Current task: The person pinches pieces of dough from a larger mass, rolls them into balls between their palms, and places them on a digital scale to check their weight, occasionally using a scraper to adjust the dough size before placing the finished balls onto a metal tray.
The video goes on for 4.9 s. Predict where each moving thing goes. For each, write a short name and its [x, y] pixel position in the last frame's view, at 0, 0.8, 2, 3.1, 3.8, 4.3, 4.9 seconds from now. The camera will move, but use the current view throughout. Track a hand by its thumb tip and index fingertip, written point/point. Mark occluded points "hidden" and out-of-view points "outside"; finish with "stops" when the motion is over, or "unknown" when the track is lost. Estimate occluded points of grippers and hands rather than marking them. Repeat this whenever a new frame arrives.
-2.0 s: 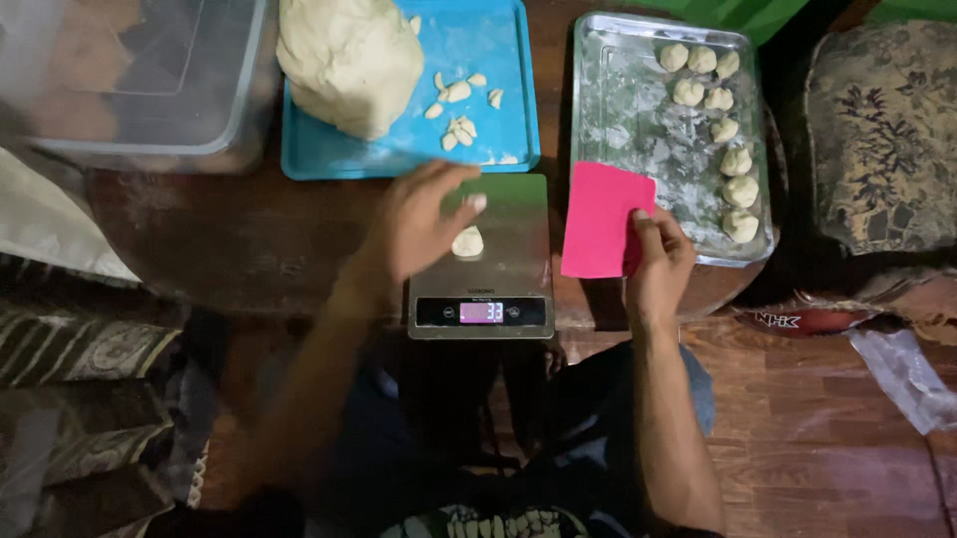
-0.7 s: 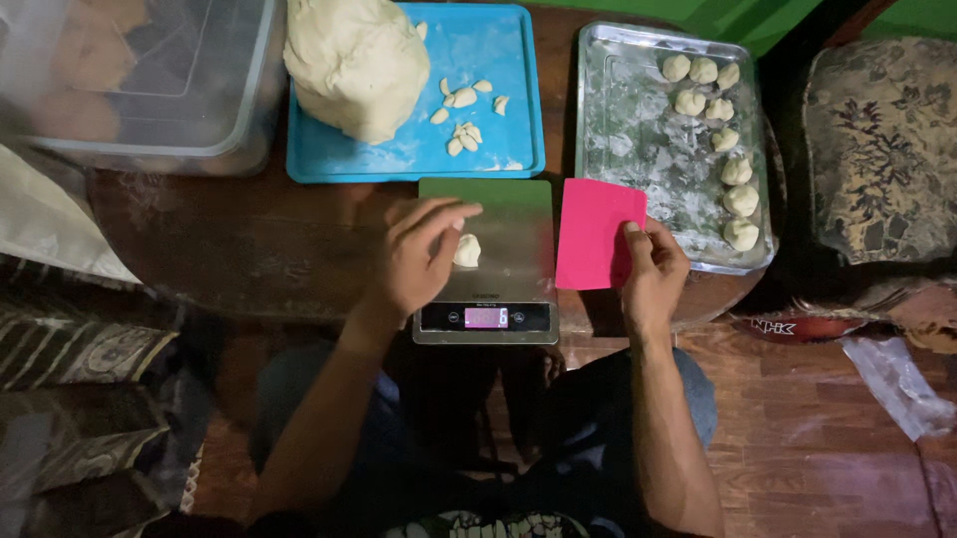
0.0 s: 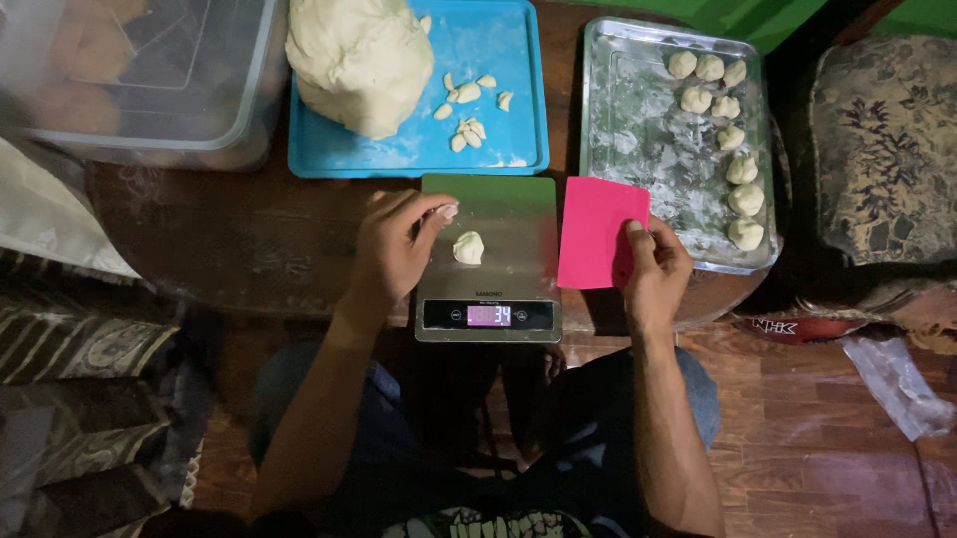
pink plastic dough scraper: [601, 233] [493, 238] [618, 228] [609, 235] stops
small dough ball: [468, 248] [464, 258] [471, 252] [471, 252] [472, 252] [391, 193] [467, 229]
left hand: [452, 220]/[458, 211] [468, 271]/[481, 259] [471, 102]/[496, 62] [470, 261]/[474, 234] [477, 278]/[491, 235] [357, 195]/[397, 188] [478, 256]/[471, 213]
right hand: [630, 233]/[628, 226] [499, 254]/[505, 246] [651, 226]/[645, 235] [639, 233]/[637, 228] stops

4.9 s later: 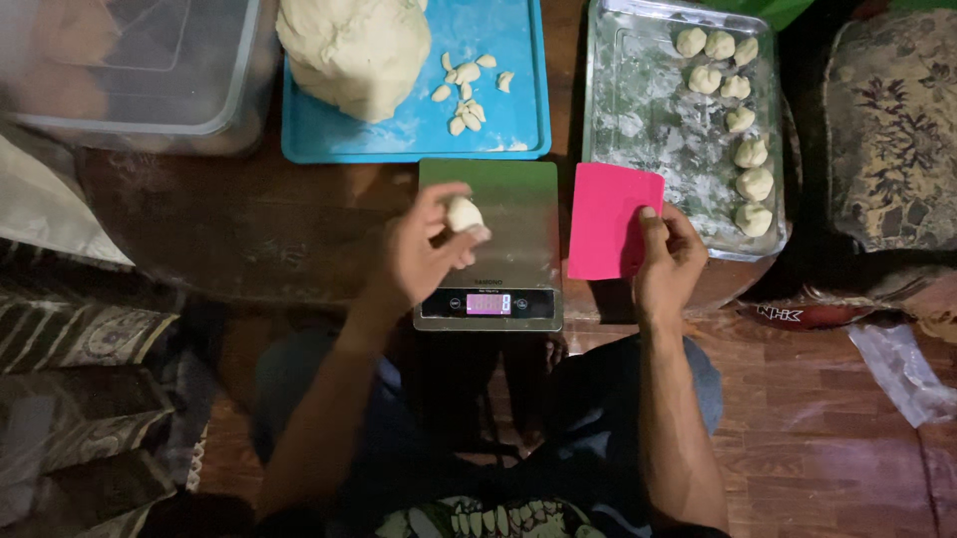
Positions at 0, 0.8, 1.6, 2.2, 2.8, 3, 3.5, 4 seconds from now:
pink plastic dough scraper: [613, 221] [612, 222] [611, 221] [624, 219] [766, 226] [797, 214] [762, 195] [614, 183]
small dough ball: [464, 215] [501, 226] [501, 226] [491, 196] [708, 99] [717, 100] [706, 95] [706, 95]
left hand: [475, 243]/[467, 198] [436, 202]/[443, 211] [448, 211]/[455, 198] [485, 191]/[502, 183] [697, 121]/[712, 82] [700, 120]/[718, 104] [661, 108]/[657, 113] [410, 107]/[408, 73]
right hand: [644, 219]/[643, 216] [644, 220]/[643, 213] [643, 220]/[641, 216] [658, 218]/[655, 217] [796, 256]/[795, 250] [802, 253]/[810, 256] [769, 231]/[784, 236] [641, 200]/[647, 202]

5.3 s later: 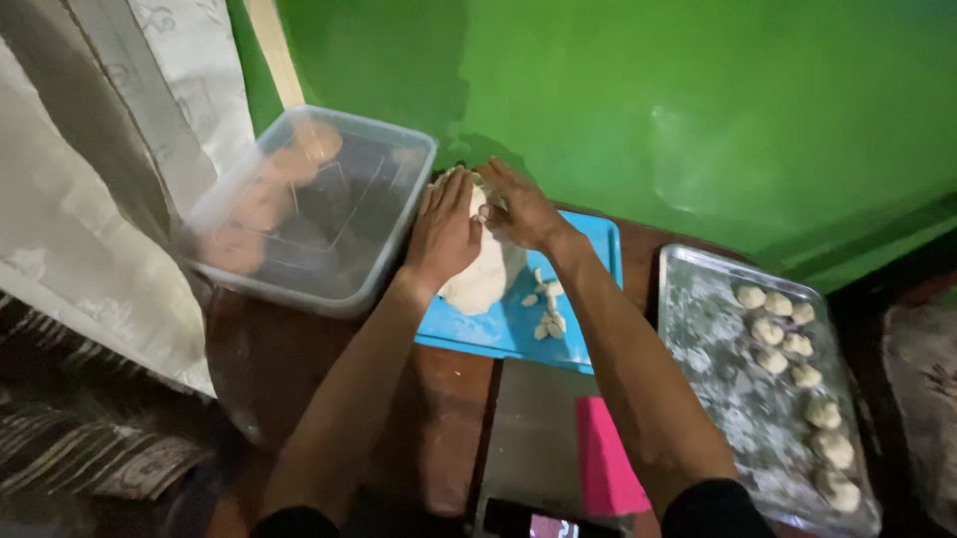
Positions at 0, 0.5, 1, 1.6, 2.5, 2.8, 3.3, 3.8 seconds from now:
small dough ball: hidden hidden [539, 250] hidden hidden [507, 275] hidden hidden
left hand: [480, 221]/[473, 182] [477, 220]/[463, 185] [483, 218]/[462, 186] [511, 296]/[520, 309] [462, 271]/[459, 262] [487, 286]/[470, 242] [585, 384]/[579, 369] [469, 423]/[503, 408]
right hand: [479, 217]/[469, 177] [478, 214]/[471, 201] [538, 249]/[530, 241] [601, 348]/[565, 338] [496, 242]/[491, 228] [513, 282]/[502, 273] [627, 387]/[589, 369] [617, 468]/[589, 413]

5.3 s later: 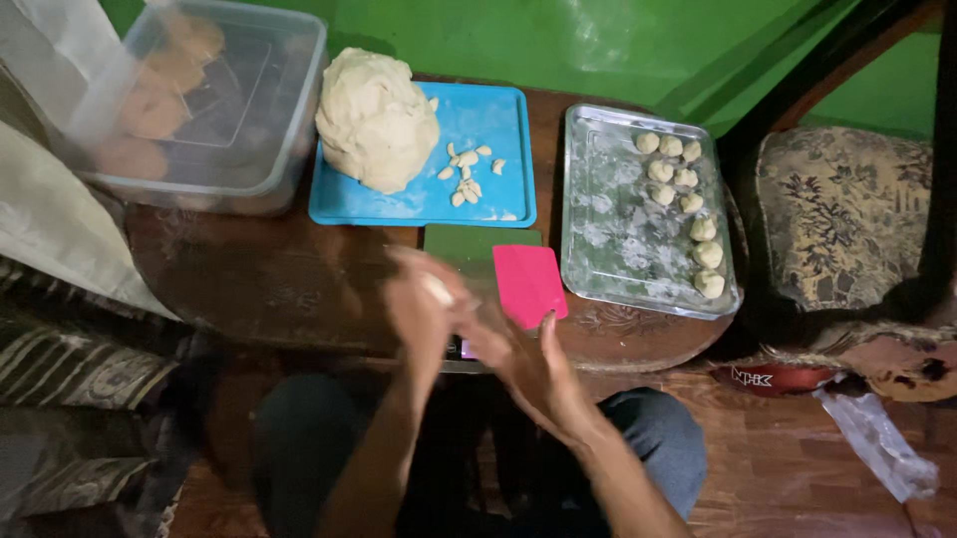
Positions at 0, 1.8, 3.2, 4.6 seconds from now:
small dough ball: [437, 290] [515, 326] hidden [509, 285]
left hand: [430, 279]/[460, 290] [513, 345]/[518, 268] [429, 279]/[443, 268] [430, 271]/[442, 289]
right hand: [554, 324]/[492, 310] [536, 285]/[514, 248] [532, 332]/[522, 322] [516, 287]/[502, 272]

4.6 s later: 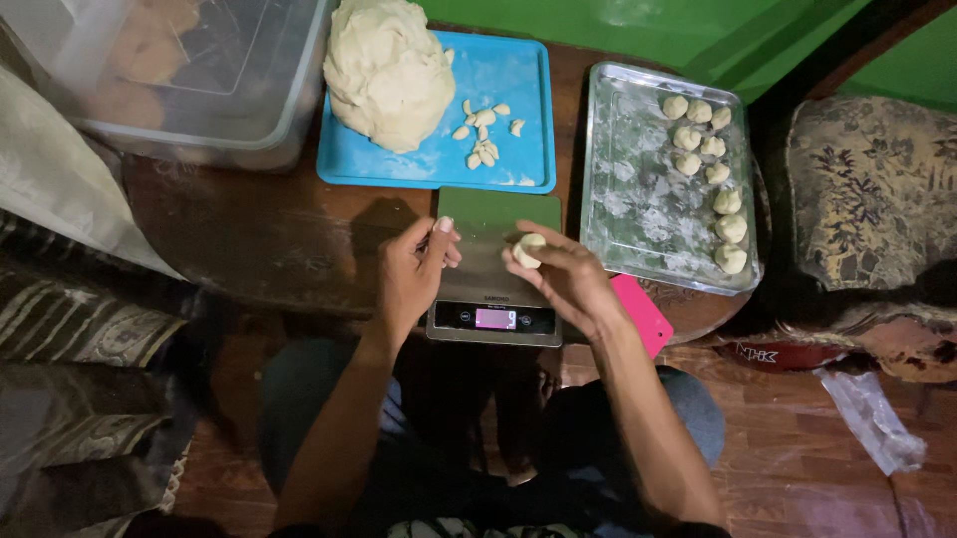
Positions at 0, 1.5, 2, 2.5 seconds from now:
small dough ball: [528, 250] [496, 252] stops
left hand: [447, 231]/[459, 251] [459, 243]/[465, 230] [448, 234]/[453, 226] [470, 247]/[470, 230]
right hand: [535, 252]/[520, 236] [550, 238]/[545, 216] [694, 241]/[677, 251] [634, 298]/[669, 295]

